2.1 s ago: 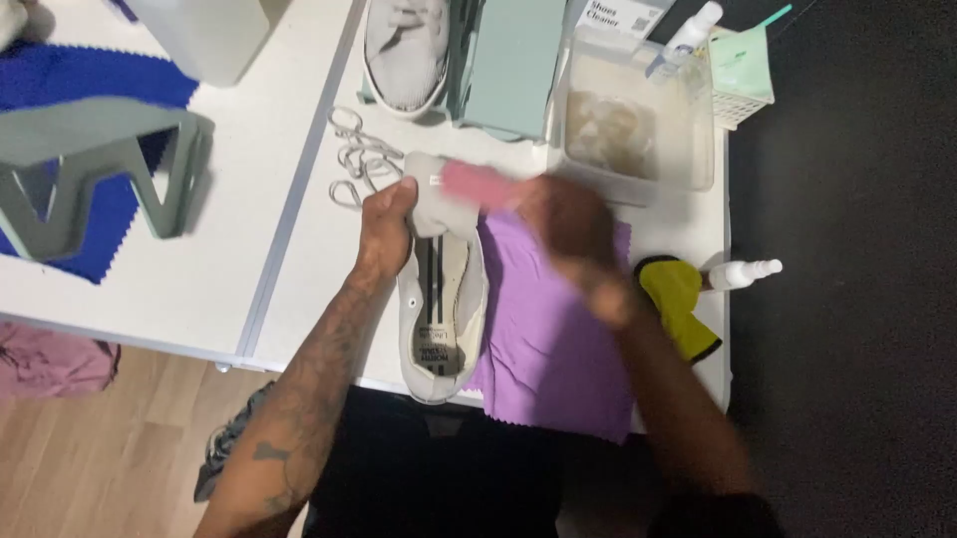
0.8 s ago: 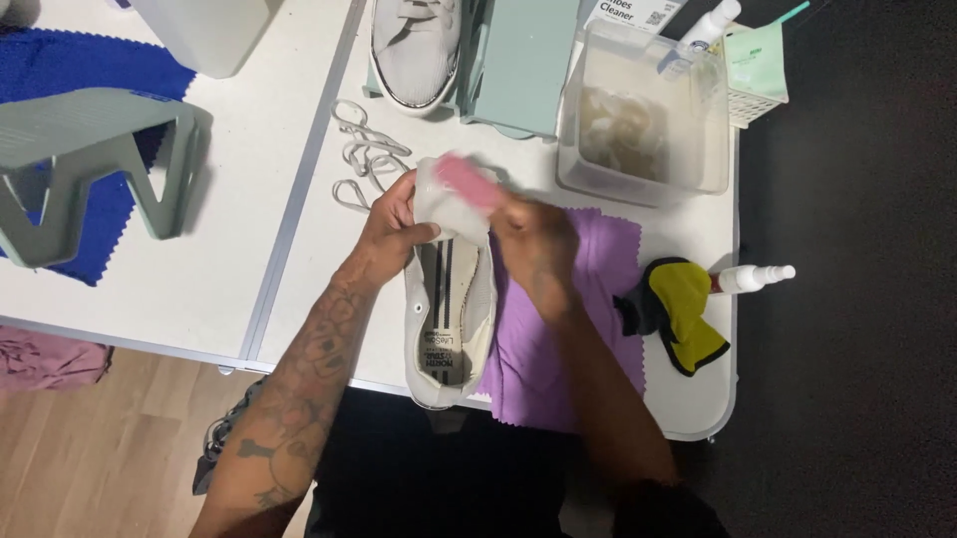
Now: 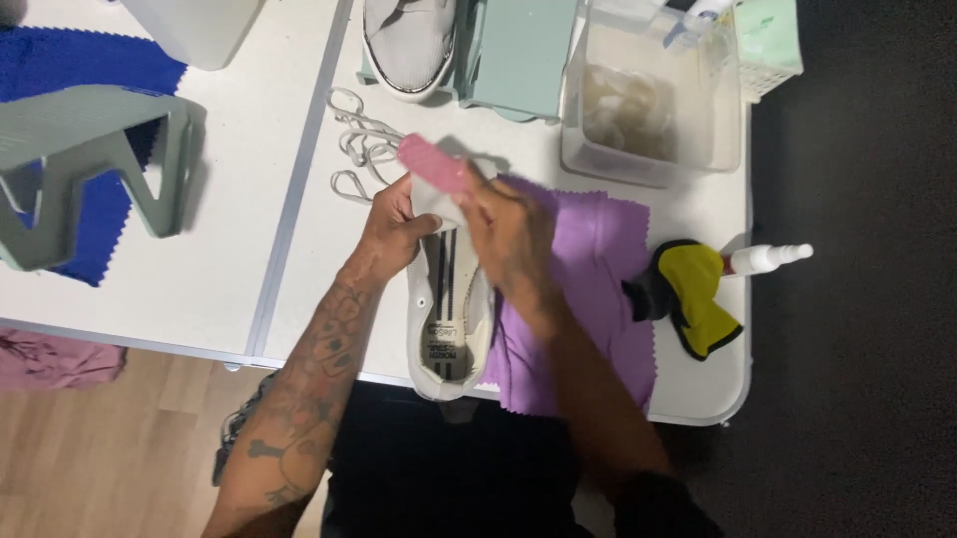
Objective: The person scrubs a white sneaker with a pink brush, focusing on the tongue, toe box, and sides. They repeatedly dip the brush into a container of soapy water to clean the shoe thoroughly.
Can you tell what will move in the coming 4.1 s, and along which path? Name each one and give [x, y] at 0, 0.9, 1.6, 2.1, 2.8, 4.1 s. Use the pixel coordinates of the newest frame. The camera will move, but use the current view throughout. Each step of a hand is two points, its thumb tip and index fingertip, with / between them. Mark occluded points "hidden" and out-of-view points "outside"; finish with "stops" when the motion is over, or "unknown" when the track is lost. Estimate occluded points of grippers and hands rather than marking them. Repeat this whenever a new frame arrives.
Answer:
pink scrubbing brush: [446, 175] [533, 171] [481, 191] [478, 222] [485, 211] [487, 221]
left hand: [447, 220]/[458, 180] [445, 220]/[460, 186] [438, 229]/[447, 197] [449, 222]/[457, 199] [453, 221]/[463, 197] [426, 183]/[446, 198]
right hand: [462, 191]/[463, 157] [542, 209]/[541, 193] [495, 215]/[488, 217] [497, 234]/[484, 230] [503, 223]/[502, 235] [511, 217]/[519, 216]

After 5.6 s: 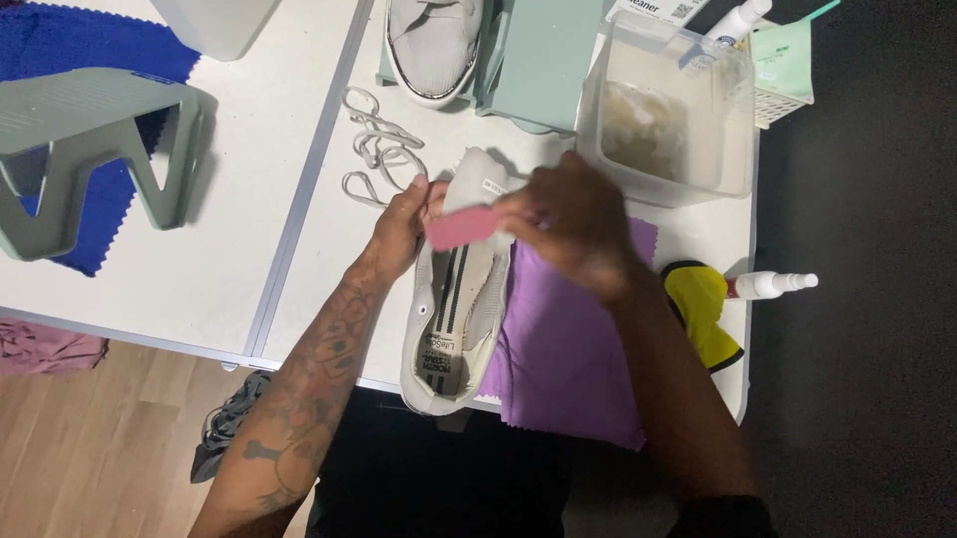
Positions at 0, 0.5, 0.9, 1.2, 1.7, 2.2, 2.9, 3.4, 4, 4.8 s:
pink scrubbing brush: [477, 224] [503, 192] [471, 234] [517, 172] [519, 149] [507, 173] [493, 208] [478, 211] [544, 153] [610, 199]
left hand: [411, 177]/[455, 188] [451, 191]/[475, 190] [442, 195]/[463, 197] [431, 174]/[470, 187] [406, 168]/[469, 181] [401, 165]/[465, 179] [391, 168]/[458, 176] [383, 164]/[451, 175] [379, 171]/[464, 184] [497, 218]/[482, 182]
right hand: [493, 221]/[501, 218] [524, 207]/[526, 194] [480, 231]/[489, 226] [541, 176]/[550, 169] [542, 159]/[549, 154] [541, 182]/[554, 185] [532, 186]/[546, 179] [497, 225]/[500, 209] [559, 172]/[564, 163] [632, 229]/[631, 232]

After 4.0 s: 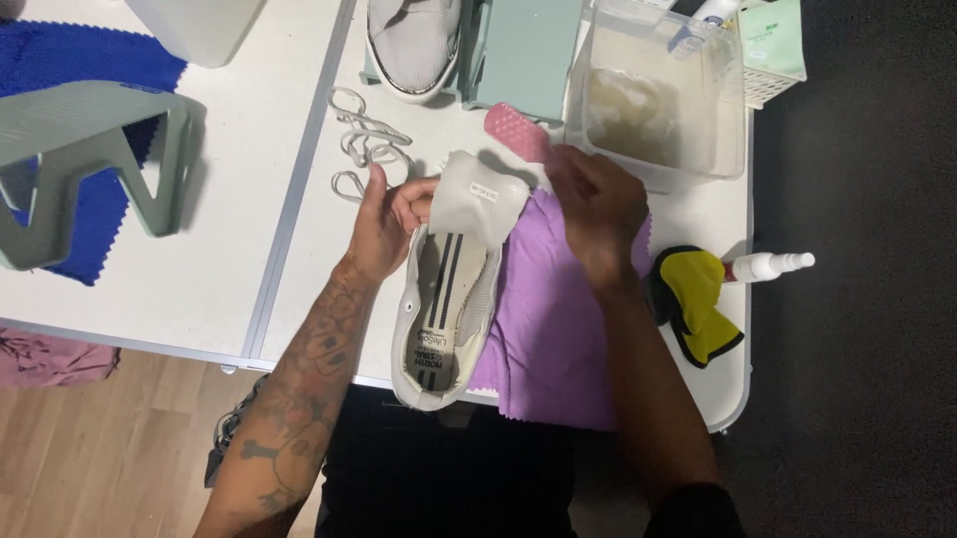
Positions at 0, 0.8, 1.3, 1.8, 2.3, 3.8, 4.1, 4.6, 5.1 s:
pink scrubbing brush: [531, 143] [596, 187] [531, 238] [538, 226] [482, 220] [498, 172] [520, 165] [499, 197] [575, 185]
left hand: [366, 168]/[454, 178] [484, 210]/[470, 175] [462, 156]/[455, 166] [464, 188]/[460, 192] [478, 171]/[482, 182] [451, 156]/[479, 174] [465, 183]/[480, 145] [471, 185]/[476, 176] [475, 187]/[476, 177]
right hand: [546, 162]/[551, 153] [620, 215]/[619, 219] [553, 267]/[550, 257] [564, 234]/[577, 243] [515, 177]/[531, 194] [532, 169]/[546, 171] [540, 189]/[542, 190] [515, 223]/[520, 205] [589, 221]/[573, 238]

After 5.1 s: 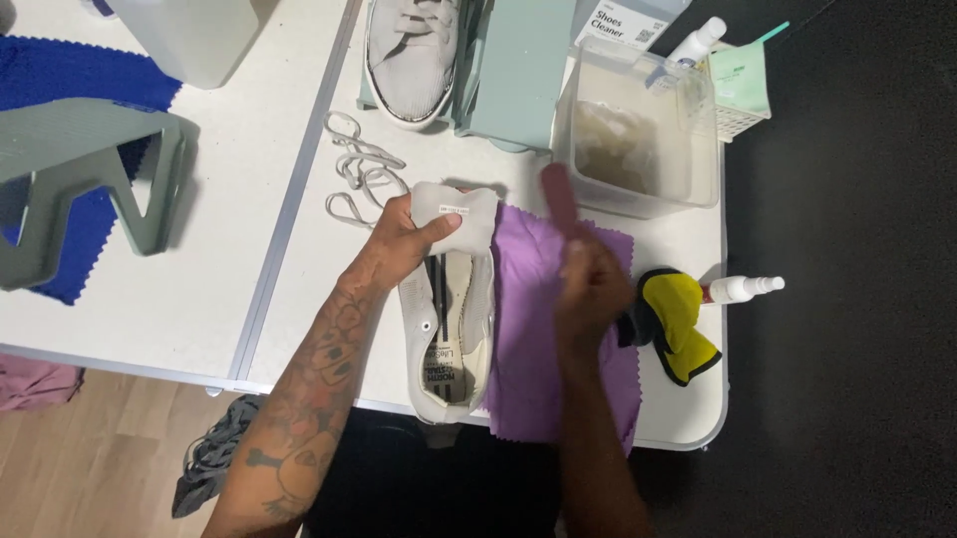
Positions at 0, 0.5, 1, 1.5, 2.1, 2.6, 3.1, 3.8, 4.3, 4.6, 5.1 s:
white unlaced sneaker: [449, 300] [457, 306] [444, 305] [435, 299] [474, 297] [445, 298] [445, 291] [446, 293] [437, 300] [463, 318] [456, 307]
pink scrubbing brush: [564, 212] [604, 138] [622, 114] [492, 268] [506, 267] [498, 256] [457, 310] [484, 235] [607, 132] [618, 128] [488, 284]
left hand: [470, 214]/[470, 204] [488, 368]/[490, 326] [468, 343]/[421, 308] [431, 330]/[428, 296] [476, 239]/[406, 241] [426, 294]/[435, 267] [388, 253]/[429, 241] [374, 245]/[437, 230] [447, 369]/[450, 342] [439, 363]/[444, 323] [434, 354]/[452, 303]
right hand: [578, 247]/[562, 263] [623, 143]/[613, 138] [652, 144]/[635, 127] [477, 311]/[495, 260] [479, 325]/[504, 279] [505, 292]/[504, 252] [478, 329]/[458, 310] [503, 264]/[490, 254] [627, 154]/[614, 131] [636, 143]/[631, 135] [520, 324]/[504, 297]

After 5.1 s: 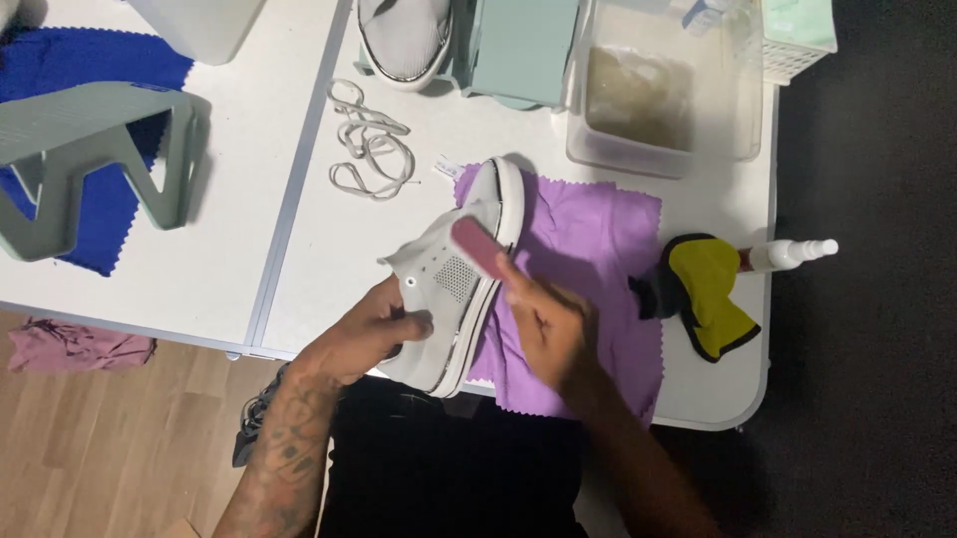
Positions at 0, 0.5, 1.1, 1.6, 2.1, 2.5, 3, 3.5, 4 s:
white unlaced sneaker: [453, 278] [464, 284] [469, 285] [487, 281] [493, 284] [476, 280] [486, 286] [498, 284] [491, 277]
pink scrubbing brush: [484, 254] [476, 285] [474, 275] [514, 268] [546, 247] [544, 249] [511, 277] [531, 256] [500, 329]
left hand: [429, 326]/[451, 274] [447, 356]/[462, 294] [443, 348]/[457, 299] [480, 341]/[503, 297] [485, 342]/[512, 291] [465, 354]/[482, 289] [480, 342]/[491, 296] [478, 336]/[488, 312] [487, 279]/[494, 290]
right hand: [518, 296]/[500, 268] [506, 314]/[488, 290] [505, 307]/[492, 283] [528, 313]/[517, 283] [564, 281]/[554, 257] [558, 252]/[546, 240] [530, 324]/[523, 296] [540, 304]/[533, 288] [513, 368]/[516, 337]

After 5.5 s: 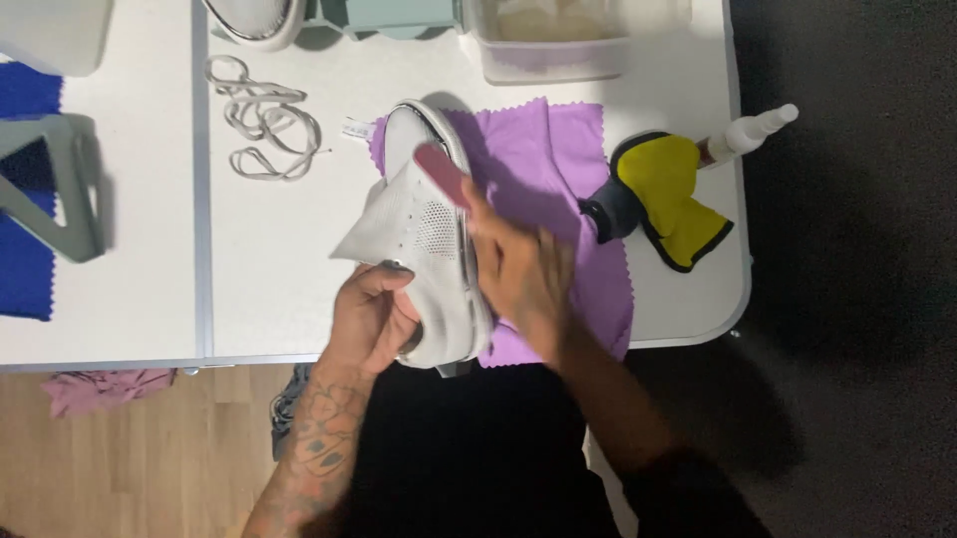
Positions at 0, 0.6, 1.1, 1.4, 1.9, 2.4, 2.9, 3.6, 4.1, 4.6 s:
white unlaced sneaker: [422, 239] [427, 234] [415, 244] [405, 244] [410, 244] [407, 240] [410, 244] [376, 225] [365, 233] [360, 217]
pink scrubbing brush: [449, 182] [467, 308] [448, 325] [400, 252] [438, 294] [454, 256] [442, 289] [444, 305] [451, 269] [393, 319]
left hand: [408, 275]/[425, 236] [434, 293]/[396, 317] [377, 273]/[414, 256] [365, 267]/[412, 249] [369, 270]/[411, 256] [367, 263]/[408, 253] [358, 271]/[403, 252] [368, 305]/[398, 252] [358, 299]/[378, 240] [326, 290]/[369, 296]
right hand: [478, 219]/[470, 182] [500, 333]/[485, 299] [474, 351]/[463, 321] [429, 272]/[409, 243] [467, 308]/[449, 297] [489, 279]/[466, 266] [449, 353]/[436, 353] [460, 357]/[460, 316] [466, 302]/[468, 270] [443, 331]/[432, 299]

